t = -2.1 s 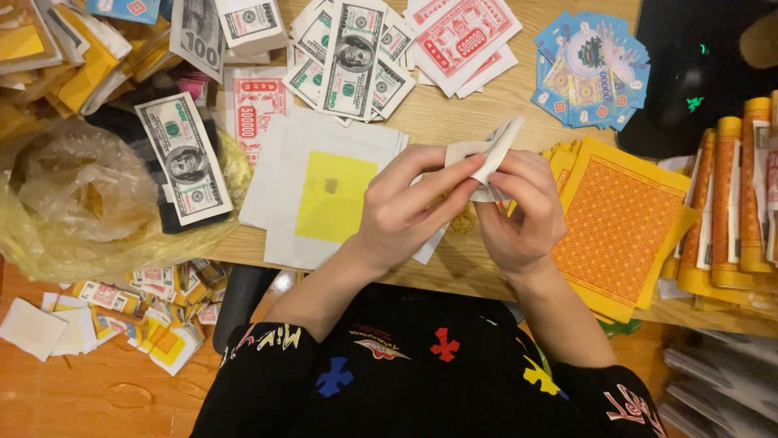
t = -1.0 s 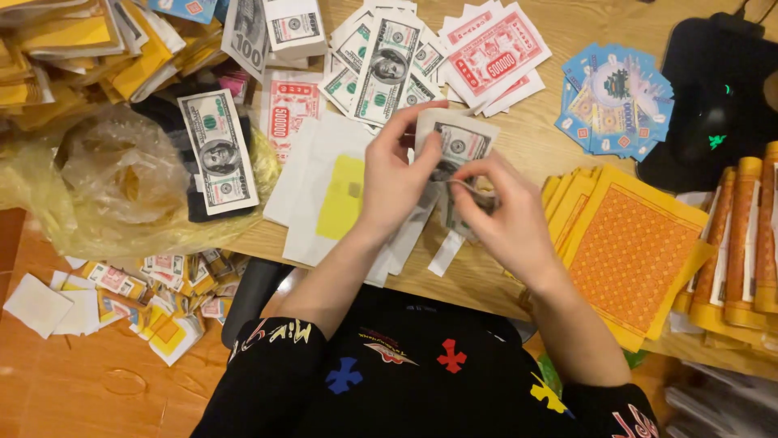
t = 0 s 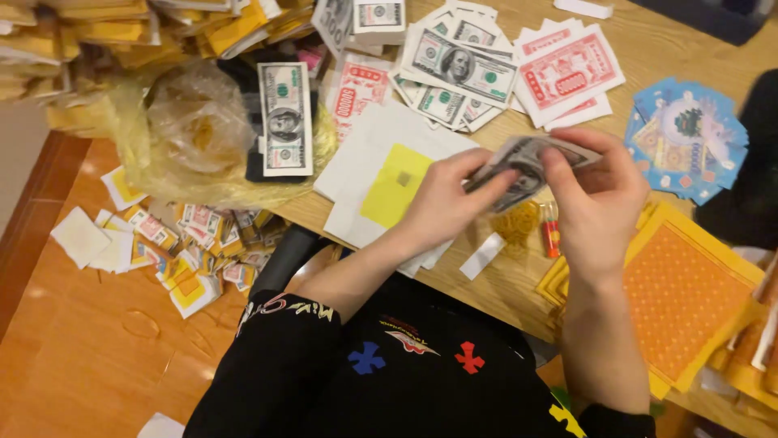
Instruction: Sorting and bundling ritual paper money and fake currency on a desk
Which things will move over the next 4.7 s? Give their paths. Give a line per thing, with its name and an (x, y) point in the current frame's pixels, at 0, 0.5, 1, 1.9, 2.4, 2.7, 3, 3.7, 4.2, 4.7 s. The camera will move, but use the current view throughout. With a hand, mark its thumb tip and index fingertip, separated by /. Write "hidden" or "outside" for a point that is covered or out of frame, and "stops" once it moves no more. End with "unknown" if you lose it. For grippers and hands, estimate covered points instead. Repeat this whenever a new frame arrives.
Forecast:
small wad of fake hundred-dollar bills: (530, 168) (346, 35) (343, 16) outside stops
white joss paper with yellow square: (399, 186) (399, 186) (399, 186) (414, 206) (461, 203) (551, 284) (551, 271) (567, 276) (580, 302) (634, 290)
orange patterned joss paper: (675, 298) (675, 298) (675, 298) (663, 311) outside (730, 313) (685, 300) (655, 281) (664, 274) (680, 242)
left hand: (512, 176)/(508, 181) (340, 29)/(326, 55) outside (396, 190)/(362, 128) (420, 168)/(425, 124) (619, 313)/(659, 255) (620, 347)/(656, 281) (566, 347)/(622, 336) (519, 274)/(477, 187) (540, 268)/(549, 244)
right hand: (550, 149)/(560, 134) (589, 185)/(601, 168) (689, 193)/(700, 179) (681, 323)/(743, 326) outside (592, 317)/(654, 297) (566, 319)/(612, 290) (700, 407)/(666, 297) (633, 310)/(644, 319) (745, 321)/(776, 298)

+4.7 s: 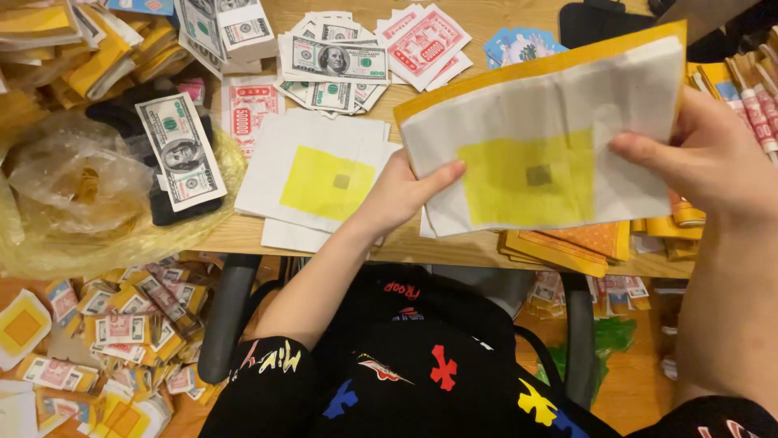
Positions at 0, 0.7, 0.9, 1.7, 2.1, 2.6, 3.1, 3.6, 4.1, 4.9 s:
fake hundred-dollar bill: (337, 60) (337, 60) (337, 60) (337, 60) (316, 55) (339, 49) (362, 44) hidden hidden hidden
white joss paper with yellow square: (535, 152) (556, 286) (538, 234) hidden hidden hidden hidden hidden hidden hidden
orange patterned joss paper: (535, 67) (552, 251) (512, 201) (507, 166) (553, 148) (550, 148) (524, 133) (468, 110) (395, 104) (384, 106)
blue ritual banknote: (523, 46) (523, 46) (523, 46) (523, 46) (523, 46) (523, 46) (523, 46) (523, 46) (525, 61) (545, 58)
left hand: (459, 167)/(461, 154) (495, 209)/(521, 195) (506, 192)/(523, 185) (494, 176)/(481, 153) (359, 87)/(387, 61) unknown
right hand: (619, 142)/(629, 120) (595, 199)/(550, 199) (564, 102)/(545, 80) (492, 136)/(505, 123) (551, 141)/(552, 117) (546, 141)/(548, 123) (538, 120)/(548, 103) (488, 85)/(503, 51) (516, 77)/(531, 58) (560, 37)/(564, 44)

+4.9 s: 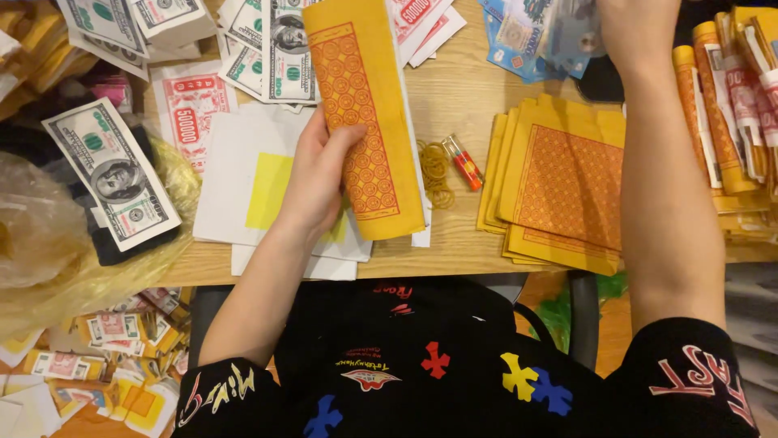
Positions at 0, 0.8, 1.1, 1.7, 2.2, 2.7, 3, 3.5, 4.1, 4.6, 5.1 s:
orange patterned joss paper: (365, 116) (313, 154) (311, 149) (313, 145) (318, 147) (350, 140) (344, 151) (398, 174) (349, 141) (364, 156) (281, 154)
blue ritual banknote: (569, 30) (314, 161) (310, 153) (310, 149) (317, 149) (339, 106) (335, 122) (388, 170) (342, 123) (369, 169) (287, 161)
red 500000 ritual banknote: (416, 12) (416, 12) (395, 10) (399, 5) outside (367, 142) (394, 154) (465, 193) (412, 124) (389, 191) (319, 180)
left hand: (360, 126)/(358, 98) (303, 169)/(308, 138) (300, 160)/(306, 127) (300, 150)/(309, 121) (305, 151)/(315, 123) (338, 140)/(340, 107) (331, 152)/(335, 119) (373, 160)/(392, 126) (354, 161)/(342, 134) (366, 187)/(353, 147) (289, 182)/(276, 151)
right hand: (590, 0)/(595, 10) (431, 79)/(418, 51) (415, 4)/outside (415, 30)/outside outside (406, 165)/(378, 145) (414, 178)/(396, 156) (441, 177)/(431, 145) (362, 277)/(366, 163) (408, 200)/(420, 156) (437, 165)/(433, 153)

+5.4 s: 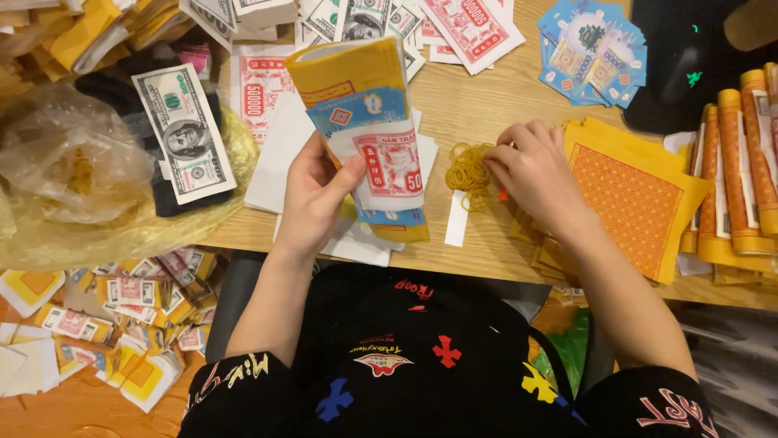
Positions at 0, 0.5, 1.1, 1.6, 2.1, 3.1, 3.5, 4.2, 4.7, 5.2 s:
orange patterned joss paper: (362, 139) (485, 197) (495, 202) (474, 182) (511, 141) (610, 123) (515, 105) (561, 116) (522, 118) (465, 111)
blue ritual banknote: (367, 140) (480, 207) (492, 208) (475, 186) (511, 163) (608, 132) (513, 117) (556, 116) (525, 112) (470, 109)
red 500000 ritual banknote: (383, 165) (478, 226) (493, 228) (482, 204) (524, 184) (563, 157) (514, 138) (540, 150) (522, 140) (479, 139)
left hand: (362, 157)/(357, 130) (455, 212)/(470, 186) (486, 219)/(483, 199) (469, 191)/(464, 173) (519, 216)/(503, 197) (465, 134)/(455, 107) (509, 98)/(506, 64) (498, 130)/(518, 121) (486, 107)/(494, 103) (437, 124)/(425, 68)
right hand: (488, 163)/(490, 159) (512, 210)/(491, 201) (516, 208)/(498, 189) (567, 167)/(569, 115) (517, 168)/(538, 162) (621, 134)/(643, 109) (515, 163)/(502, 149) (566, 107)/(573, 88) (512, 152)/(503, 138) (468, 149)/(491, 167)

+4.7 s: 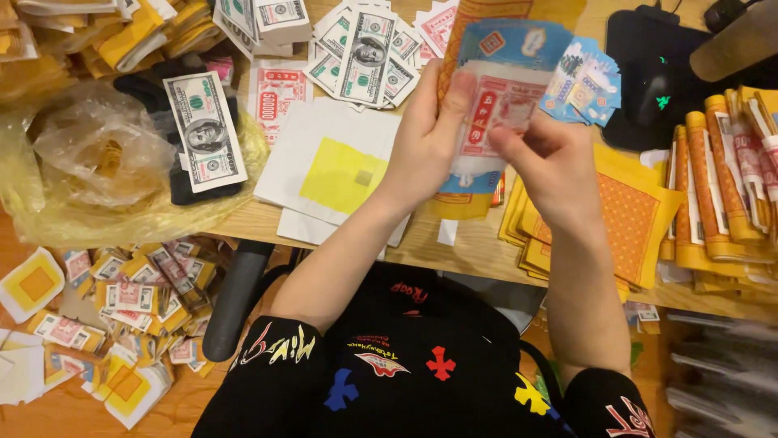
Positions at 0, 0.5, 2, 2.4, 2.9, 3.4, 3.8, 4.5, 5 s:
orange patterned joss paper: (501, 97) (454, 95) hidden hidden hidden hidden hidden hidden hidden
blue ritual banknote: (503, 91) (458, 94) hidden hidden hidden hidden hidden hidden hidden
red 500000 ritual banknote: (501, 117) (466, 120) hidden hidden hidden hidden hidden hidden hidden
white joss paper with yellow square: (342, 176) (342, 176) (342, 176) (348, 176) (363, 156) (368, 125) (346, 102) (463, 178) (529, 189)
orange patterned joss paper: (602, 219) (602, 219) (602, 219) (602, 219) (596, 198) (600, 203) (610, 185) (561, 184) (555, 180)
left hand: (467, 76)/(476, 82) (428, 97)/(420, 55) (263, 215)/(272, 201) (309, 209)/(359, 172) (351, 183)/(356, 118) (326, 142)/(337, 138) (300, 67)/(302, 57) (502, 160)/(518, 139) (508, 187)/(518, 157)
right hand: (495, 132)/(487, 122) (457, 135)/(479, 153) unknown

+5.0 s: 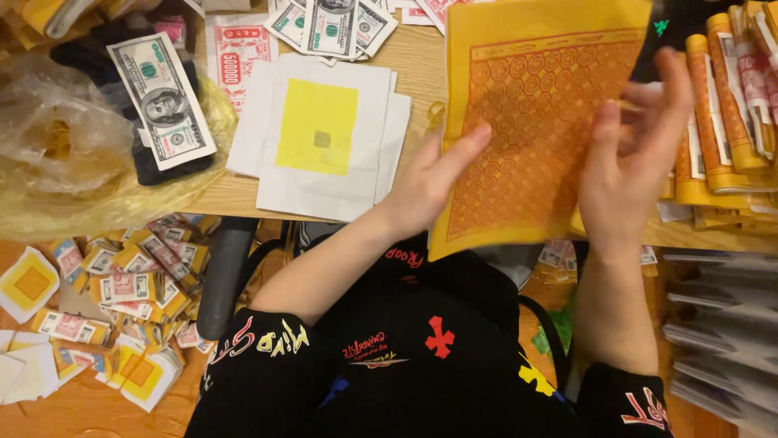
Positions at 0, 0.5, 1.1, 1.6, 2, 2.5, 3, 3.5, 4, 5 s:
white joss paper with yellow square: (513, 140) (590, 147) (557, 260) (585, 292) (579, 231) (618, 87) (632, 55) (606, 51) hidden hidden
orange patterned joss paper: (541, 128) (650, 45) (555, 212) (576, 249) (540, 204) (552, 172) (569, 141) (556, 142) (544, 111) (453, 89)
fake hundred-dollar bill: (333, 15) (333, 15) (333, 15) (333, 15) (333, 15) (333, 15) (337, 10) (325, 7) outside (466, 90)
left hand: (487, 139)/(498, 105) (516, 213)/(507, 120) (411, 165)/(472, 190) (426, 199)/(473, 184) (537, 190)/(544, 166) (524, 189)/(522, 156) (355, 5)/outside (352, 30)/outside outside (444, 106)/(447, 86)
right hand: (620, 105)/(644, 66) (620, 139)/(638, 103) (659, 207)/(617, 197) (699, 195)/(670, 219) (676, 143)/(637, 75) (547, 132)/(571, 118) (544, 142)/(556, 106) (535, 144)/(543, 116) (550, 103)/(551, 79) outside/(515, 9)

